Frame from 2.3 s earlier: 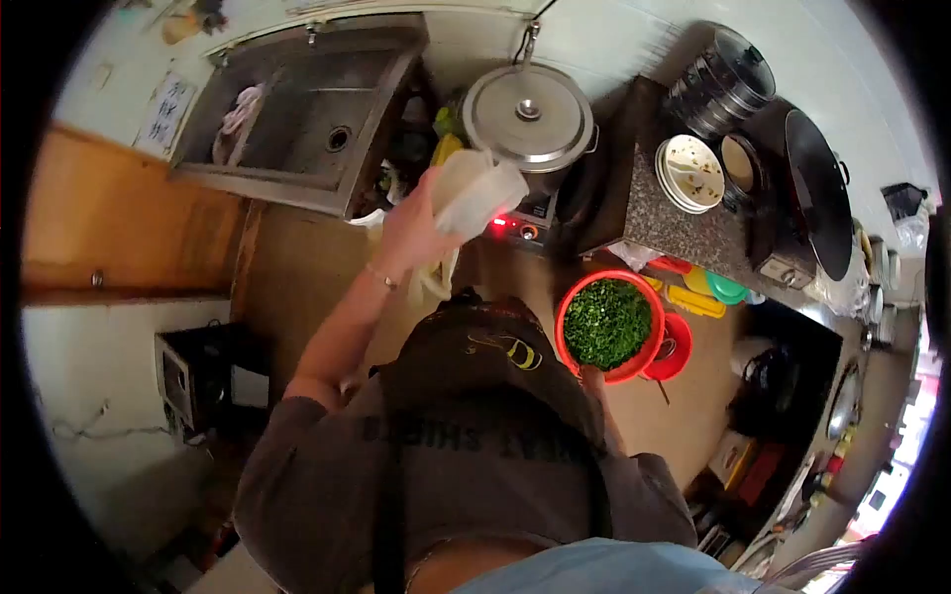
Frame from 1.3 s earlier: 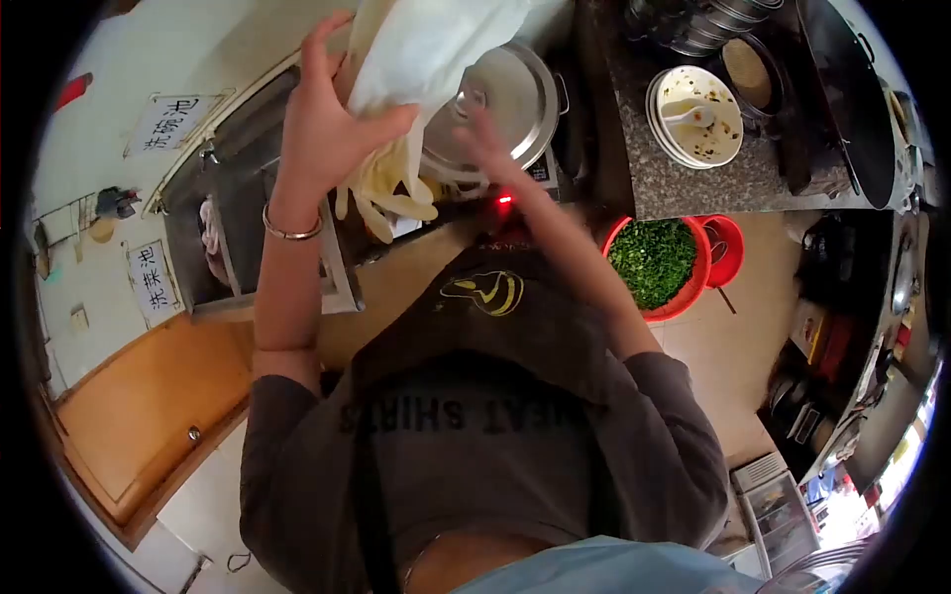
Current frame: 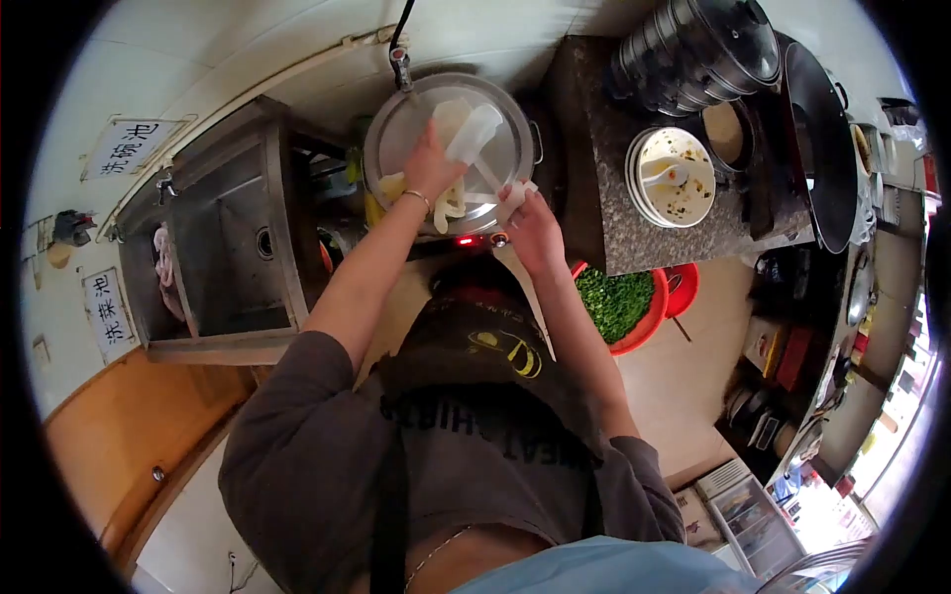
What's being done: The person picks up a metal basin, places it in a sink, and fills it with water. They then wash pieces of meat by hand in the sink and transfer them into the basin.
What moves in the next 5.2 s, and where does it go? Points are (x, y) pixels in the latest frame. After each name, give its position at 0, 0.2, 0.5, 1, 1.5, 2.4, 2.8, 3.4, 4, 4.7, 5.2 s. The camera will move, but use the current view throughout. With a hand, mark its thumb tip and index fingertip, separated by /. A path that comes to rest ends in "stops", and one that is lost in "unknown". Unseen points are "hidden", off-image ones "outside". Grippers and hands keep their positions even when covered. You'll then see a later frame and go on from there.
left hand: (463, 166)/(432, 119) (462, 162)/(431, 115) (464, 161)/(436, 116) (468, 170)/(434, 122) (396, 276)/(359, 250) (359, 468)/(361, 468) (343, 455)/(346, 454) (280, 446)/(281, 443) (260, 421)/(262, 416) (255, 419)/(260, 415) (263, 431)/(266, 429)
right hand: (534, 193)/(520, 183) (523, 164)/(510, 154) (498, 160)/(496, 154) (490, 181)/(503, 168) (526, 258)/(530, 248) (356, 403)/(358, 395) (300, 426)/(300, 418) (241, 367)/(245, 358) (369, 250)/(401, 238) (379, 247)/(402, 232) (300, 287)/(310, 271)

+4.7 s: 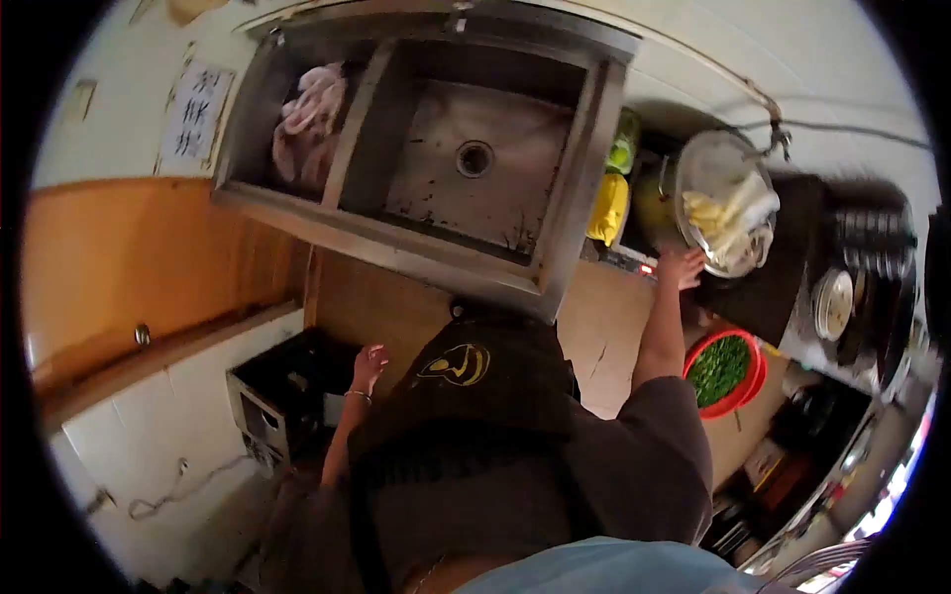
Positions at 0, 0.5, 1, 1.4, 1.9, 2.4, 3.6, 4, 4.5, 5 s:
left hand: (378, 350)/(384, 346) (366, 366)/(369, 365) (326, 379)/(329, 376) (333, 398)/(334, 395) (345, 362)/(346, 356) (327, 339)/(331, 338) (321, 389)/(322, 385) (296, 385)/(297, 382) (281, 298)/(285, 299) (368, 308)/(371, 304)
right hand: (671, 248)/(700, 248) (610, 240)/(638, 234) (357, 248)/(370, 223) (313, 249)/(321, 225) (385, 231)/(389, 217) (383, 224)/(391, 216) (235, 262)/(241, 261) (244, 303)/(249, 294) (409, 350)/(415, 346) (443, 442)/(450, 438)

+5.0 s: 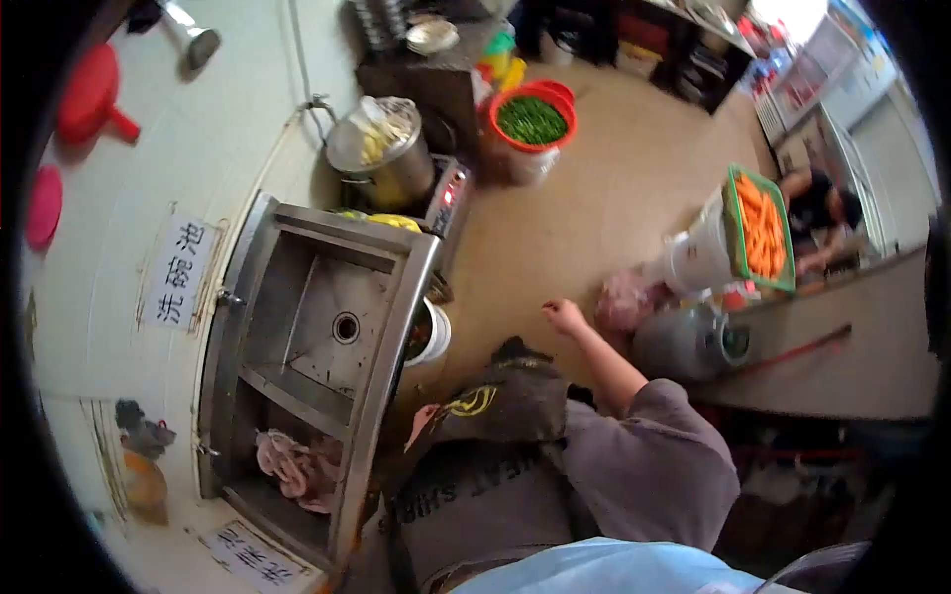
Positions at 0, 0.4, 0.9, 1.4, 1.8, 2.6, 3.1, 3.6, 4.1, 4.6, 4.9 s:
large steel basin: hidden hidden (694, 87) (694, 87) (694, 87) (694, 87) (694, 87) (694, 87) (701, 85) (718, 101) (724, 104)
left hand: (437, 409)/(437, 408) (457, 369)/(457, 373) (546, 233)/(543, 236) (547, 145)/(542, 148) (624, 73)/(621, 75) (651, 40)/(650, 39) (703, 44)/(701, 45) (697, 77)/(694, 80) (698, 76)/(697, 76) (704, 81)/(703, 86) (689, 88)/(685, 91)
right hand: (545, 312)/(546, 308) (620, 395)/(621, 399) (668, 275)/(665, 276) (667, 187)/(665, 193) (687, 141)/(685, 144) (724, 81)/(723, 83) (726, 100)/(725, 102) (710, 82)/(707, 82) (712, 86)/(711, 89) (714, 95)/(712, 100) (717, 100)/(715, 103)

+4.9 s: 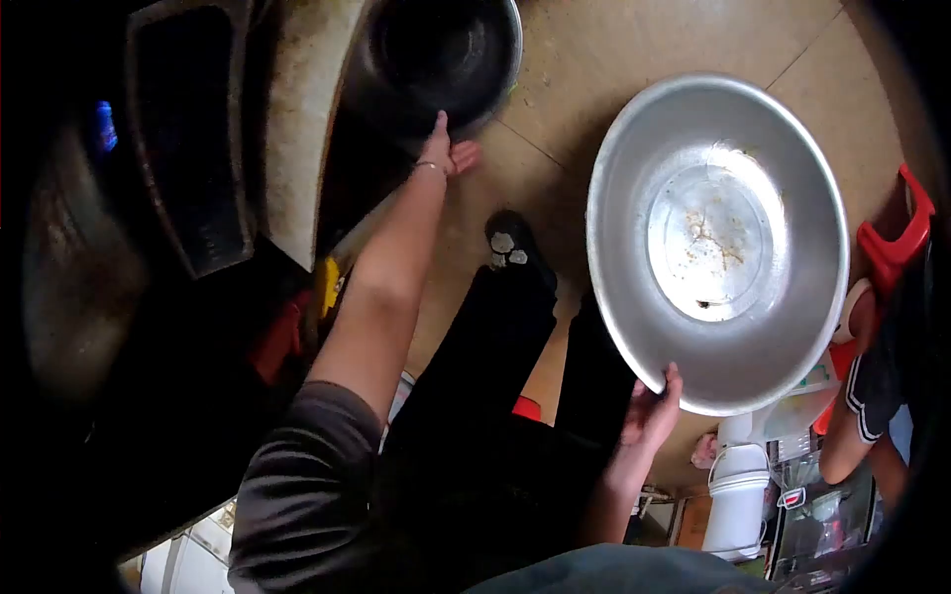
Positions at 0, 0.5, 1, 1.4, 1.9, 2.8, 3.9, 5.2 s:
large steel basin: (716, 244) (720, 251) (743, 291) (709, 253) (708, 236) (690, 217) outside hidden
medium steel basin: (440, 52) (453, 67) (679, 218) (725, 247) (715, 209) (688, 192) outside hidden
perforated steel basin (colander): hidden hidden outside outside (434, 66) (471, 259) outside outside
left hand: (444, 117)/(464, 142) (438, 151)/(441, 160) (531, 326)/(530, 317) (492, 263)/(498, 271) (446, 130)/(453, 144) (424, 381)/(425, 377) outside outside
right hand: (674, 367)/(672, 359) (682, 378)/(687, 367) (671, 383)/(681, 372) (682, 383)/(694, 367) (689, 372)/(705, 360) (682, 325)/(682, 319) outside (573, 592)/(574, 589)

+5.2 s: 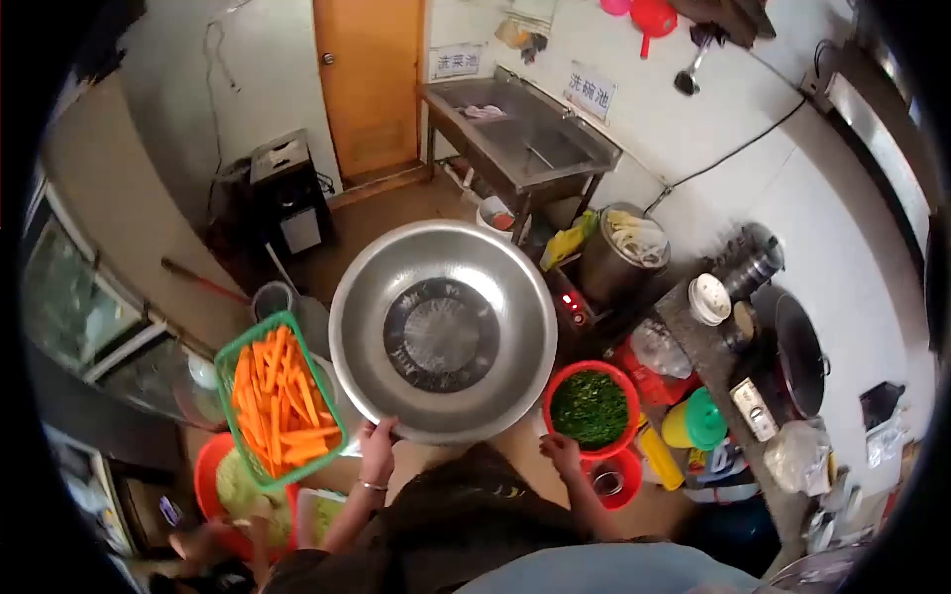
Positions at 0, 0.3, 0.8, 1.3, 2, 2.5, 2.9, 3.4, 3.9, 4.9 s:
perforated steel basin (colander): (443, 333) (428, 226) (423, 136) (501, 115) (518, 129) (524, 120) (533, 117) (538, 127) (534, 118) (535, 135)
left hand: (392, 427)/(390, 422) (388, 281)/(386, 280) (398, 153)/(397, 153) (471, 86)/(467, 90) (505, 63)/(500, 66) (501, 96)/(501, 101) (508, 98)/(507, 103) (511, 105)/(510, 109) (512, 98)/(512, 101) (505, 111)/(506, 115)
right hand: (546, 443)/(544, 442) (546, 306)/(545, 309) (536, 112)/(542, 110) (516, 127)/(516, 133) (516, 117)/(514, 121) (534, 112)/(545, 116) (559, 95)/(564, 97) (551, 118)/(561, 117) (516, 132)/(518, 132) (556, 97)/(562, 97)

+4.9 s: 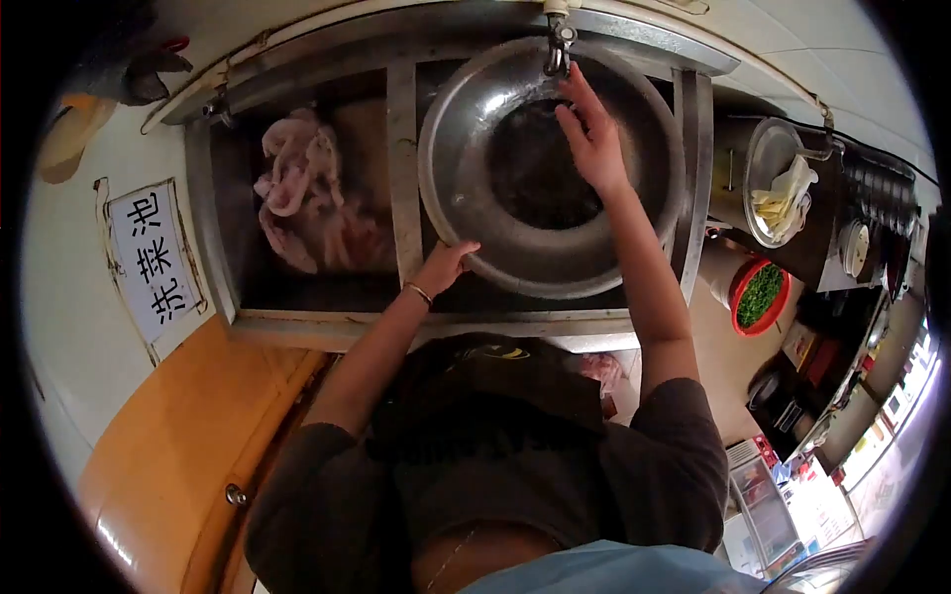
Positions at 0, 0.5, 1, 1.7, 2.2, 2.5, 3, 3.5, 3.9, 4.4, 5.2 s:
perforated steel basin (colander): (550, 168) (509, 208) (552, 209) (533, 206) (515, 193) (511, 185) stops
long strip of raw pork: hidden hidden hidden hidden hidden hidden (349, 233) (325, 211) (315, 211) (339, 193) (347, 189)
left hand: (471, 252)/(472, 244) (466, 267)/(454, 254) (475, 291)/(470, 267) (388, 348)/(389, 334) (280, 281)/(283, 276) (309, 241)/(309, 236) (322, 237)/(330, 237) (314, 224)/(324, 221) (311, 225)/(321, 223) (324, 231)/(332, 226) (326, 232)/(335, 236)
right hand: (574, 103)/(583, 71) (491, 315)/(486, 280) (627, 263)/(615, 266) (508, 282)/(506, 266) (457, 274)/(464, 257) (313, 230)/(320, 216) (379, 212)/(382, 198) (330, 219)/(345, 206) (315, 209)/(322, 208) (363, 144)/(362, 144) (380, 126)/(377, 126)

